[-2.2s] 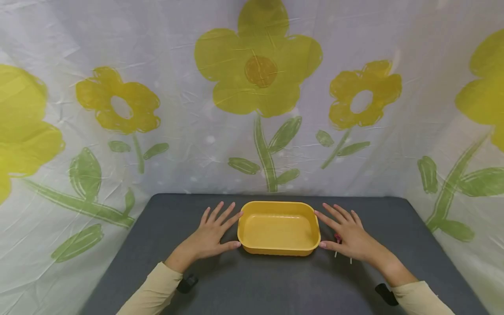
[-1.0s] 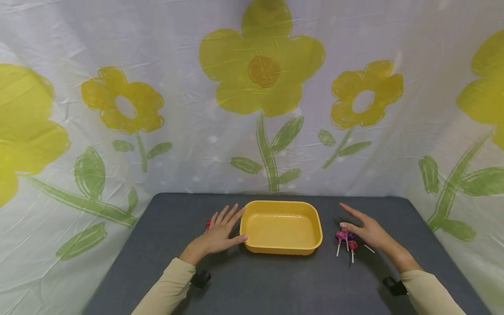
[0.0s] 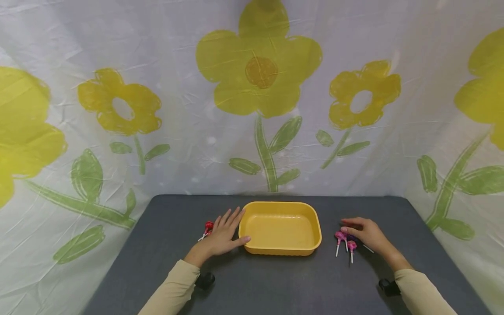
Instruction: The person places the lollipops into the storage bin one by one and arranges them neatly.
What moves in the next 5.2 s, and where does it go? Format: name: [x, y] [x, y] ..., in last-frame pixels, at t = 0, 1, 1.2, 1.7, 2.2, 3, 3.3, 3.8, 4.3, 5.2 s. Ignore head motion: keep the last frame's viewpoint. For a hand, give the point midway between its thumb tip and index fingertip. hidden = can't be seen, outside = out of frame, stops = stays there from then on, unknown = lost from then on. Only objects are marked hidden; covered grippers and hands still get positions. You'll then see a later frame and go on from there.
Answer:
pink lollipop with white stick: [345, 234] [344, 234] [344, 234] [344, 234] [344, 231] [339, 223] [337, 221] [331, 217] [325, 216] [316, 214]
right hand: [336, 224] [336, 228] [335, 228] [336, 228] [335, 225] [331, 218] [328, 216] [323, 212] [318, 211] [307, 208]

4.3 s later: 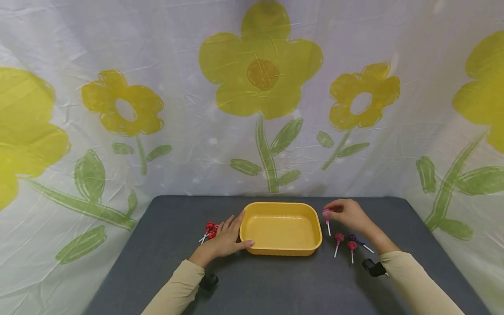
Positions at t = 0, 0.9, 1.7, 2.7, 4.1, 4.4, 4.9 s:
pink lollipop with white stick: [326, 216] [316, 214] [305, 215] [293, 215] [273, 219] [270, 218] [265, 219]
right hand: [318, 211] [308, 209] [298, 210] [286, 211] [265, 214] [263, 213] [258, 213]

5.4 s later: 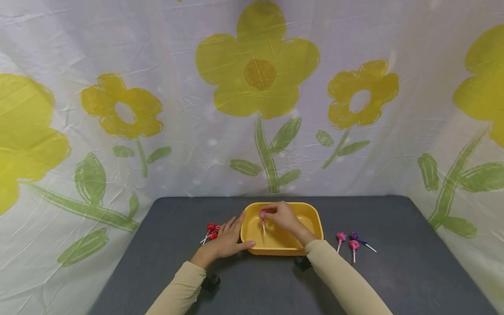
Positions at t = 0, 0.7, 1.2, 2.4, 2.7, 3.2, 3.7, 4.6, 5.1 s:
pink lollipop with white stick: [262, 218] [258, 219] [257, 220] [254, 225] stops
right hand: [256, 212] [251, 213] [251, 214] [249, 219] [248, 220] [247, 221] [247, 221] [254, 217] [271, 213]

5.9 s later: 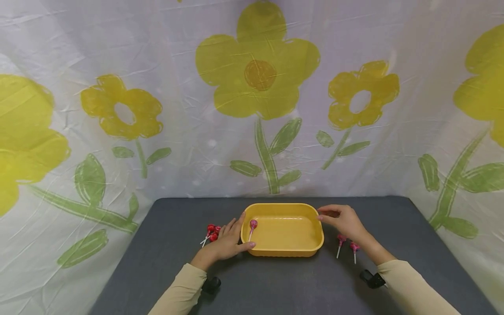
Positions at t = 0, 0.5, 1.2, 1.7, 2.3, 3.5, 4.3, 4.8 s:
pink lollipop with white stick: [341, 241] [341, 241] [341, 241] [340, 240] [341, 236] [318, 205] [301, 196] [288, 199]
right hand: [313, 214] [329, 220] [335, 231] [334, 233] [334, 230] [309, 200] [293, 191] [282, 193]

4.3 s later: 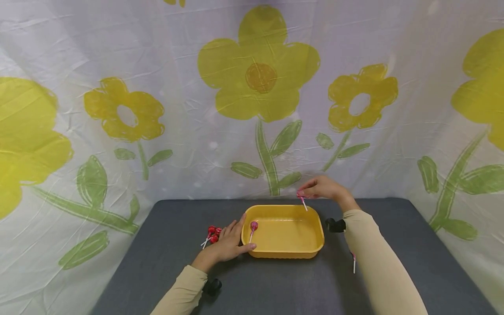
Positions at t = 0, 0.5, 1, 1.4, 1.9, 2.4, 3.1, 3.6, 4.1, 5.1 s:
pink lollipop with white stick: [302, 197] [289, 200] [278, 204] [272, 207] [269, 213] [268, 218] [266, 222] [264, 225] [263, 226] [262, 228]
right hand: [294, 192] [282, 194] [272, 197] [265, 202] [263, 207] [262, 212] [261, 216] [258, 220] stops

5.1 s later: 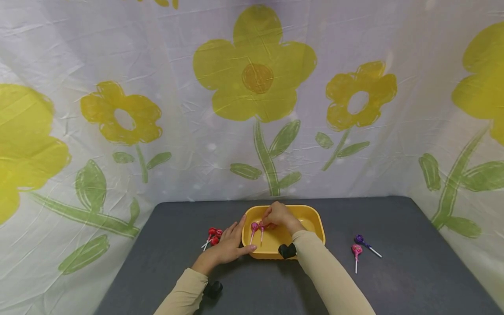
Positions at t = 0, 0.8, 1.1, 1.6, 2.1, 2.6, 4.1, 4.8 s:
right hand: [257, 223] [257, 224] [257, 225] [257, 223] [258, 220] [259, 211] [310, 208] [324, 216]

